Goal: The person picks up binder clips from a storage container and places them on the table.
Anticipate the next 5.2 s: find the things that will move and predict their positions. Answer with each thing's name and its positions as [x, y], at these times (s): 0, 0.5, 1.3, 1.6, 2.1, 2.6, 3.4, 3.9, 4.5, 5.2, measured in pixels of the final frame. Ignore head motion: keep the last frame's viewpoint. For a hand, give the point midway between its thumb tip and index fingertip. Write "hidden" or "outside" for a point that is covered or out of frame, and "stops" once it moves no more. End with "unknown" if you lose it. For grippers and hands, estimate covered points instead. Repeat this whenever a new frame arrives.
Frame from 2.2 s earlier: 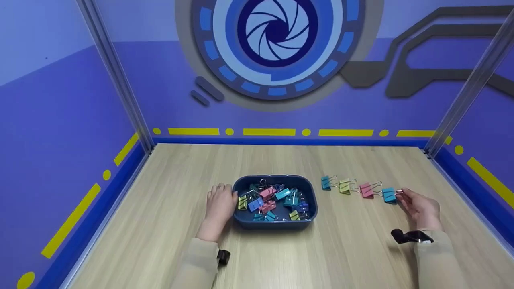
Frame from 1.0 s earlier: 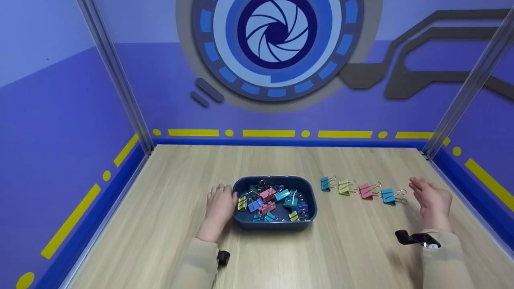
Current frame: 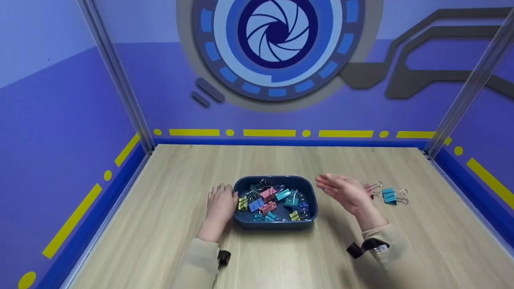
pink binder clip: [269, 207] [269, 207] [269, 207] [269, 207] [268, 204] [272, 205] [299, 188] [327, 185] [330, 199] [329, 203]
right hand: [326, 179] [290, 196] [277, 206] [272, 207] [274, 207] [281, 204] [311, 187] [338, 184] [340, 197] [337, 200]

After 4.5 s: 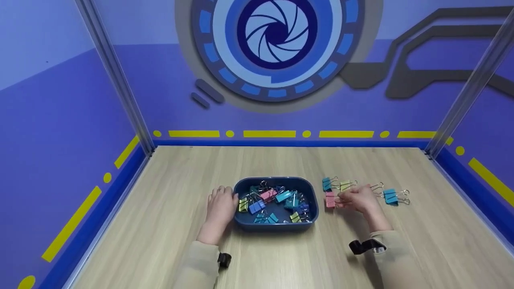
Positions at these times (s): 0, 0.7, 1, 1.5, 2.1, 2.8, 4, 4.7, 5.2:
teal binder clip: [272, 218] [272, 218] [272, 218] [272, 218] [272, 218] hidden [274, 216] [289, 204] [321, 196]
right hand: [341, 199] [338, 201] [341, 198] [333, 181] [278, 201] [263, 214] [277, 207] [296, 195] [331, 189]

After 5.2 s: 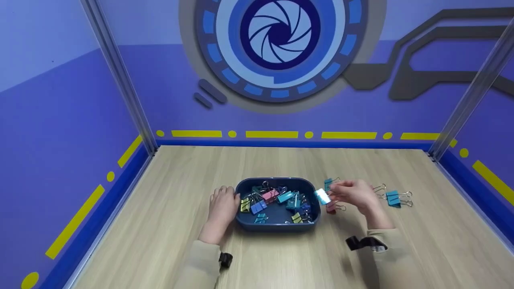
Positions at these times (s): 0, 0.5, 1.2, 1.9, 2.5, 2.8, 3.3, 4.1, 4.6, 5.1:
teal binder clip: [323, 197] [352, 199] [354, 207] stops
right hand: [333, 190] [360, 195] [365, 205] [364, 206] [367, 197] [366, 187] [333, 184] [276, 209] [269, 217] [269, 219]

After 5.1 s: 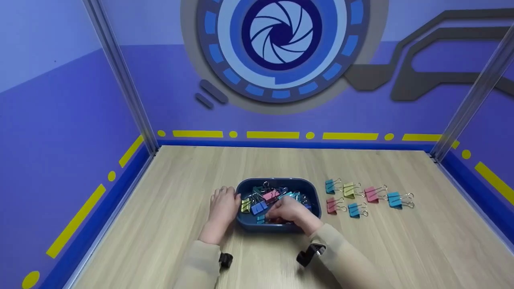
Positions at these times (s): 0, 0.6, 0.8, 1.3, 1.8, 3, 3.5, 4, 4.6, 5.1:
teal binder clip: [262, 218] [266, 215] [271, 212] [299, 201] [339, 200] [377, 215] stops
right hand: [270, 219] [278, 214] [282, 211] [310, 201] [349, 200] [388, 215] [386, 210] unknown

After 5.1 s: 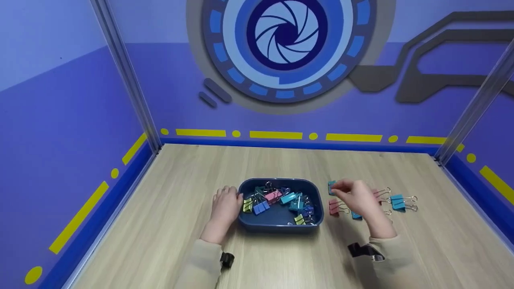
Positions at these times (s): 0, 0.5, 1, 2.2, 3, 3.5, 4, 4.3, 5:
large pink binder clip: [273, 196] [273, 196] [271, 196] [274, 201] [275, 194] [300, 190] [345, 195] [375, 200] [418, 223]
right hand: [334, 192] [295, 193] [278, 194] [282, 192] [288, 188] [315, 186] [358, 191] [393, 198] [437, 221]

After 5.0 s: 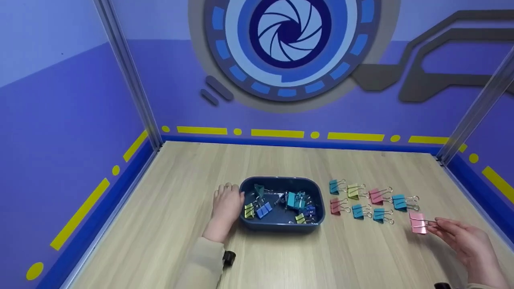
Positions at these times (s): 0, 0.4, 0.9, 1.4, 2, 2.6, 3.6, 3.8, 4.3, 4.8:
large pink binder clip: [419, 223] [413, 225] [406, 223] stops
right hand: [438, 221] [430, 222] [422, 222] [424, 221] [405, 198] [319, 191] [259, 191] [260, 197] [265, 210] [266, 207]

